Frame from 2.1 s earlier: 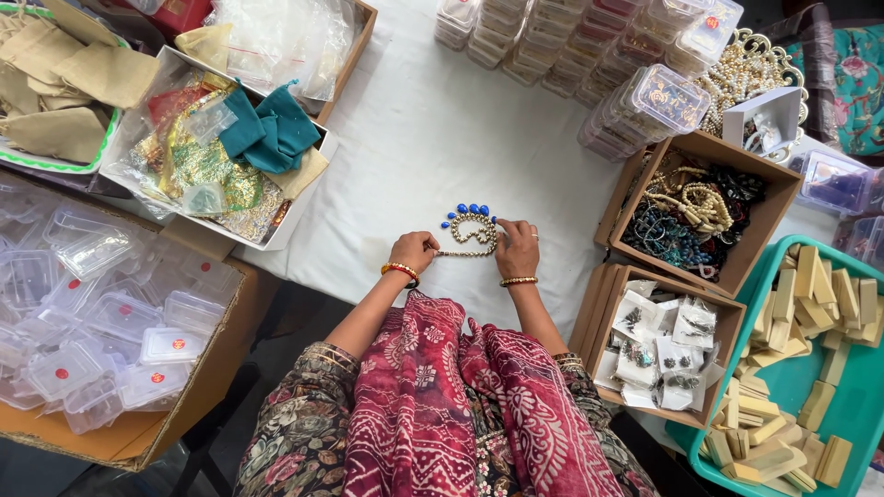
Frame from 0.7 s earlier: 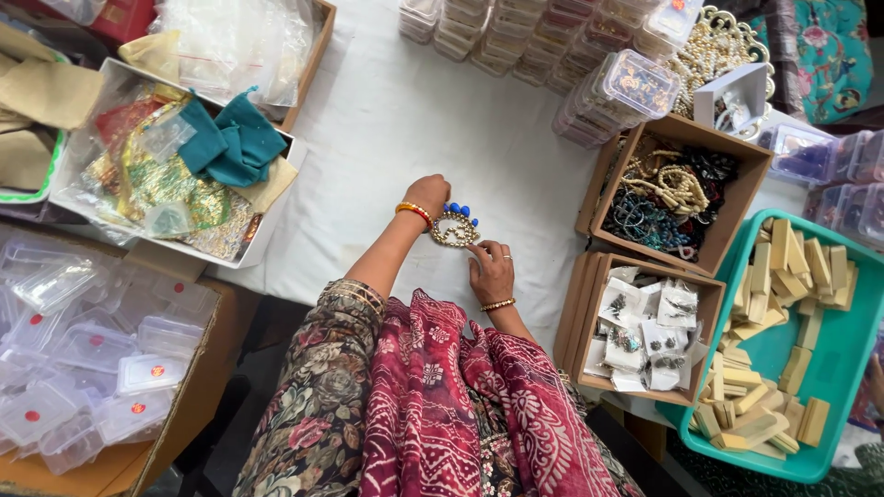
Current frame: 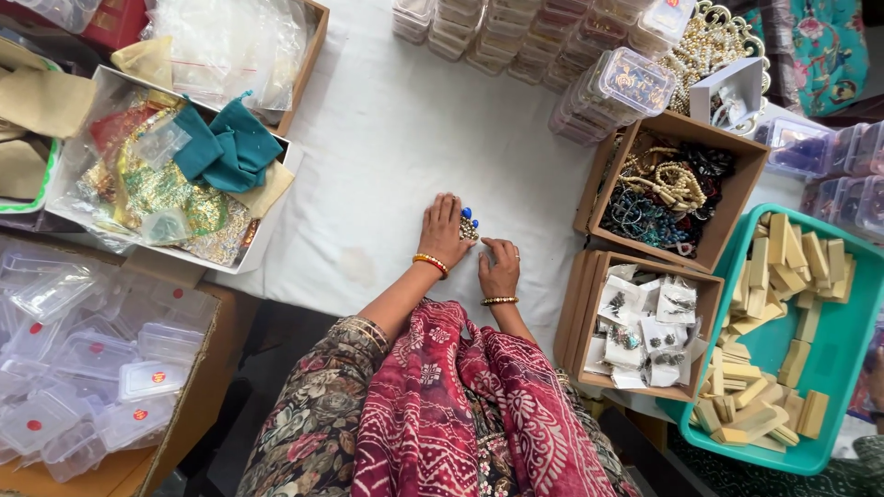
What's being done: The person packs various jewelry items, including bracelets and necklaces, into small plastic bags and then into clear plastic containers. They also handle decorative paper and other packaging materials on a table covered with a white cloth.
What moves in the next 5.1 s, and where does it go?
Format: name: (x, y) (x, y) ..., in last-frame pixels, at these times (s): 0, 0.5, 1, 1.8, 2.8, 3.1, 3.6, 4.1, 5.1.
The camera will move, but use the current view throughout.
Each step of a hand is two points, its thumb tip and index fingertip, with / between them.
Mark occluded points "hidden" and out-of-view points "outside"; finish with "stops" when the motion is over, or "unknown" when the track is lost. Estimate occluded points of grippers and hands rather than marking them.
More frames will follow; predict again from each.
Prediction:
left hand: (472, 240)/(456, 196) (465, 252)/(477, 215) (454, 231)/(455, 202) (454, 237)/(450, 229) (468, 230)/(465, 213) (461, 230)/(468, 204) (442, 224)/(445, 203) (463, 255)/(462, 232) (499, 220)/(491, 220)
right hand: (482, 255)/(483, 240) (484, 259)/(485, 244) (461, 242)/(482, 217) (468, 246)/(480, 221) (508, 213)/(484, 193) (492, 217)/(470, 201) (502, 215)/(477, 196) (518, 213)/(491, 190) (505, 214)/(476, 201)

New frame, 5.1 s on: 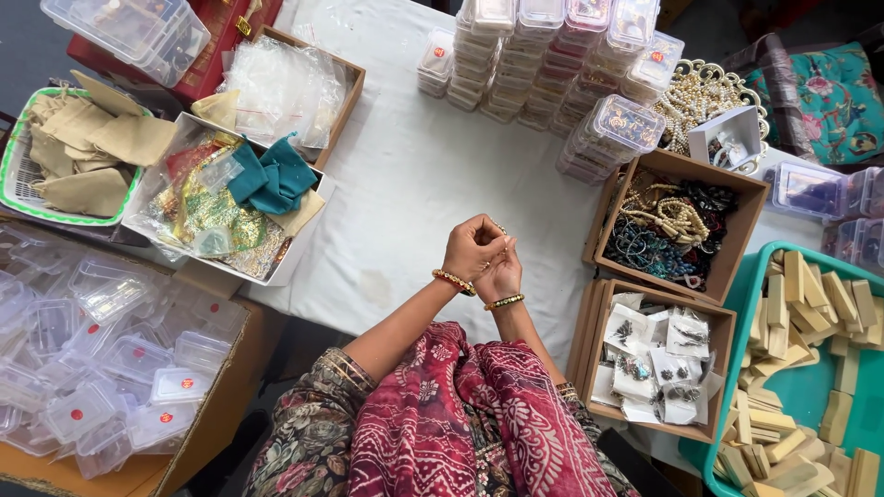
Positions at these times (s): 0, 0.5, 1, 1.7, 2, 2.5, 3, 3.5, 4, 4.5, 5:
gold necklace with blue beads: (495, 246) (485, 250) (482, 252) (472, 251) (464, 254) (453, 245) (448, 248) (437, 248) (462, 263) (483, 276) (475, 270)
small clear plastic bag: hidden hidden hidden hidden hidden hidden hidden hidden (418, 153) (428, 210) (434, 214)
left hand: (506, 238)/(499, 238) (476, 248)/(486, 240) (473, 243)/(474, 237) (461, 242)/(464, 232) (455, 246)/(457, 233) (376, 212)/(372, 193) (302, 98)/(309, 91) (327, 84)/(318, 64) (408, 166)/(409, 135) (427, 246)/(431, 226) (438, 242)/(436, 240)
right hand: (516, 237)/(489, 225) (516, 237)/(483, 224) (511, 237)/(479, 224) (485, 238)/(470, 224) (479, 238)/(463, 226) (471, 226)/(454, 218) (457, 233)/(449, 223) (446, 230)/(438, 222) (474, 248)/(463, 236) (494, 261)/(485, 251) (488, 253)/(475, 247)

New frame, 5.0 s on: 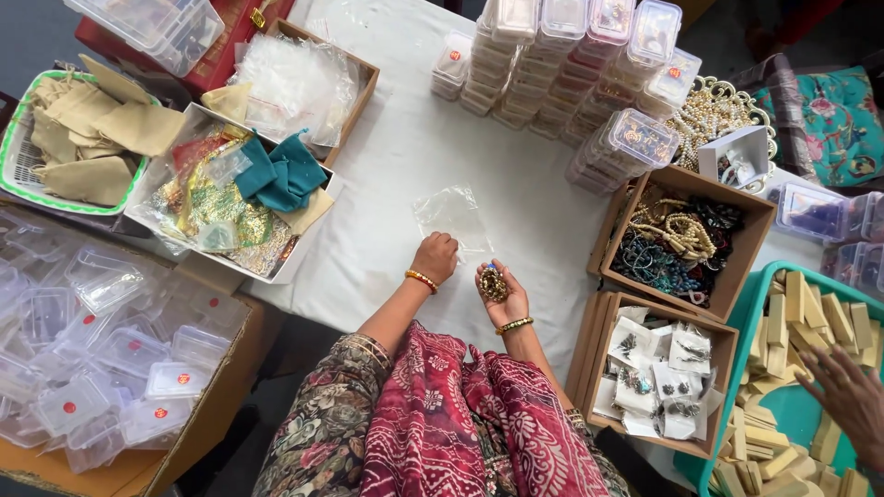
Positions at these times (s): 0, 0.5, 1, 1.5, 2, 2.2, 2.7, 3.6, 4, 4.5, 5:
gold necklace with blue beads: (493, 283) (481, 264) (481, 253) (478, 243) (470, 231) (461, 223) (468, 214) (480, 219) (478, 225) (480, 231) (487, 229)
small clear plastic bag: (453, 225) (475, 242) (461, 221) (457, 221) (460, 227) (456, 223) (473, 214) (472, 218) (474, 225) (476, 233) (486, 236)
left hand: (456, 253)/(454, 252) (468, 252)/(463, 251) (467, 247)/(463, 245) (471, 246)/(467, 243) (449, 254)/(459, 234) (446, 260)/(459, 240) (455, 221)/(455, 217) (448, 235)/(444, 232) (457, 224)/(446, 222) (447, 250)/(458, 211) (466, 254)/(471, 251)
right hand: (508, 267)/(493, 260) (497, 251)/(482, 245) (472, 260)/(486, 233) (484, 264)/(483, 254) (472, 273)/(470, 242) (471, 270)/(470, 239) (500, 245)/(513, 216) (488, 239)/(490, 241) (489, 237)/(506, 227) (493, 251)/(486, 244) (499, 264)/(497, 258)

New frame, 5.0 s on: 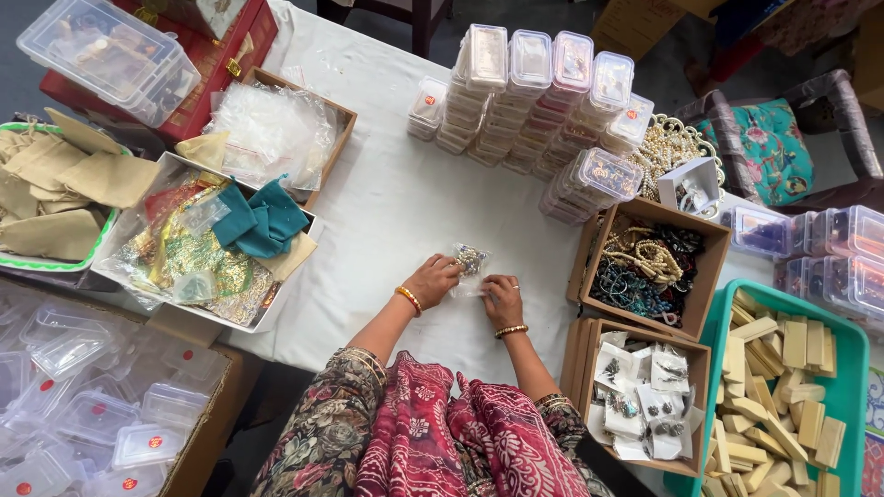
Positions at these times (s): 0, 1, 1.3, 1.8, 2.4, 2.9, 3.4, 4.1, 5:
gold necklace with blue beads: (468, 260) (471, 257) (473, 260) (467, 256) (430, 260) (366, 256) (390, 246) (483, 271) (478, 277)
small clear plastic bag: (468, 266) (473, 260) (473, 260) (470, 248) (431, 252) (366, 251) (391, 242) (487, 266) (481, 275)
green and gold pouch: (209, 262) (209, 262) (209, 262) (209, 262) (209, 262) (209, 262) (171, 234) (429, 252) (431, 247)
left hand: (449, 285)/(454, 282) (466, 261)/(456, 229) (466, 263)/(462, 231) (470, 257)/(469, 246) (419, 243)/(411, 243) (349, 236)/(343, 228) (206, 253)/(204, 249) (439, 231)/(430, 221) (438, 279)/(439, 275)
right hand: (482, 294)/(480, 287) (477, 274)/(488, 254) (479, 280)/(488, 252) (494, 258)/(497, 234) (435, 258)/(434, 243) (374, 251)/(369, 242) (394, 239)/(392, 230) (492, 268)/(492, 259) (487, 280)/(484, 271)

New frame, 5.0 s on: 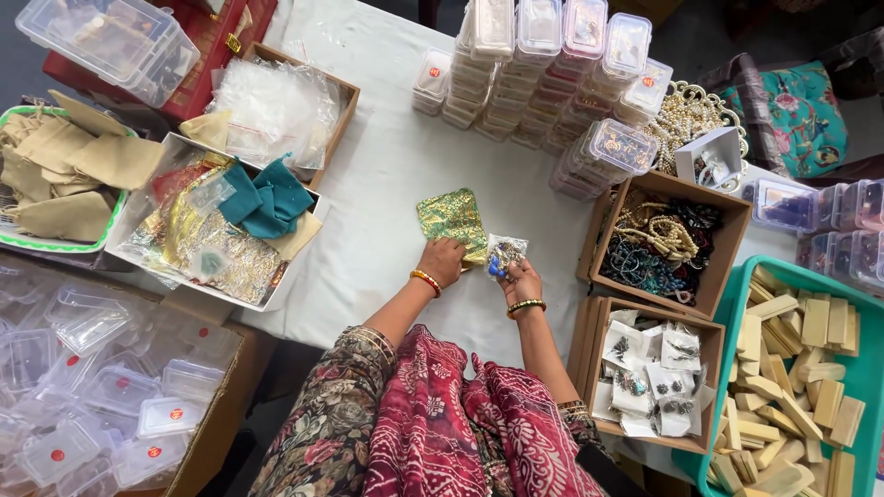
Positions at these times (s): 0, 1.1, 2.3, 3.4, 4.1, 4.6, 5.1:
gold necklace with blue beads: (503, 258) (478, 262) (460, 246) hidden hidden hidden hidden
small clear plastic bag: (506, 255) (478, 259) (461, 244) hidden hidden hidden hidden
green and gold pouch: (453, 226) (446, 220) (442, 201) (438, 200) (436, 197) (436, 194) (439, 202)
left hand: (461, 260)/(462, 256) (459, 240)/(455, 241) (444, 248)/(429, 228) (456, 249)/(462, 225) (452, 250)/(464, 225) (450, 249)/(465, 224) (436, 248)/(449, 225)
right hand: (512, 260)/(509, 251) (485, 264)/(490, 251) (464, 245)/(467, 228) (454, 280)/(458, 249) (440, 263)/(442, 224) (439, 260)/(436, 229) (475, 233)/(487, 219)

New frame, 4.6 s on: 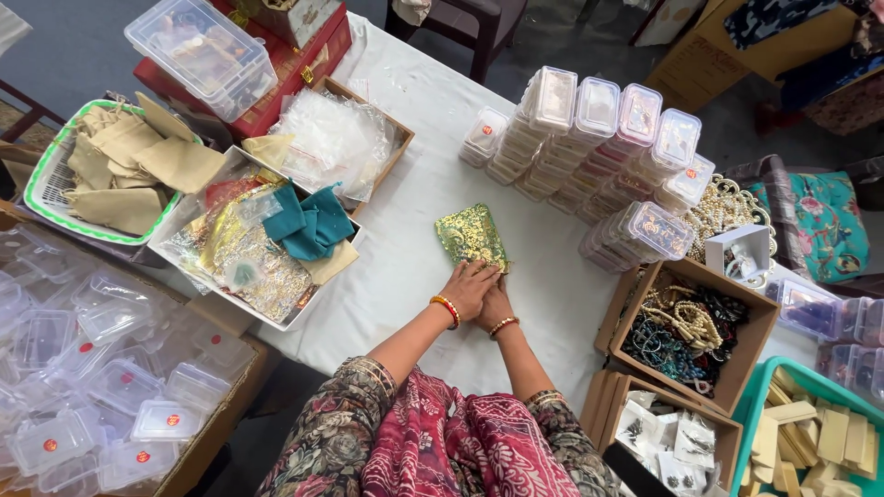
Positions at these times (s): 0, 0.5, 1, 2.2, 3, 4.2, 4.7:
green and gold pouch: (471, 237) (473, 247) (477, 260) (475, 297) (492, 297) (495, 280) (479, 272)
left hand: (479, 293)/(497, 272) (465, 290)/(481, 270) (456, 287)/(462, 283) (456, 291)/(470, 259) (487, 300)/(483, 294) (493, 270)/(489, 251) (473, 265)/(472, 256)
right hand: (464, 302)/(466, 272) (506, 282)/(519, 270) (488, 299)/(509, 274) (478, 304)/(499, 296) (499, 297)/(514, 276) (509, 285)/(511, 277) (491, 286)/(494, 272)

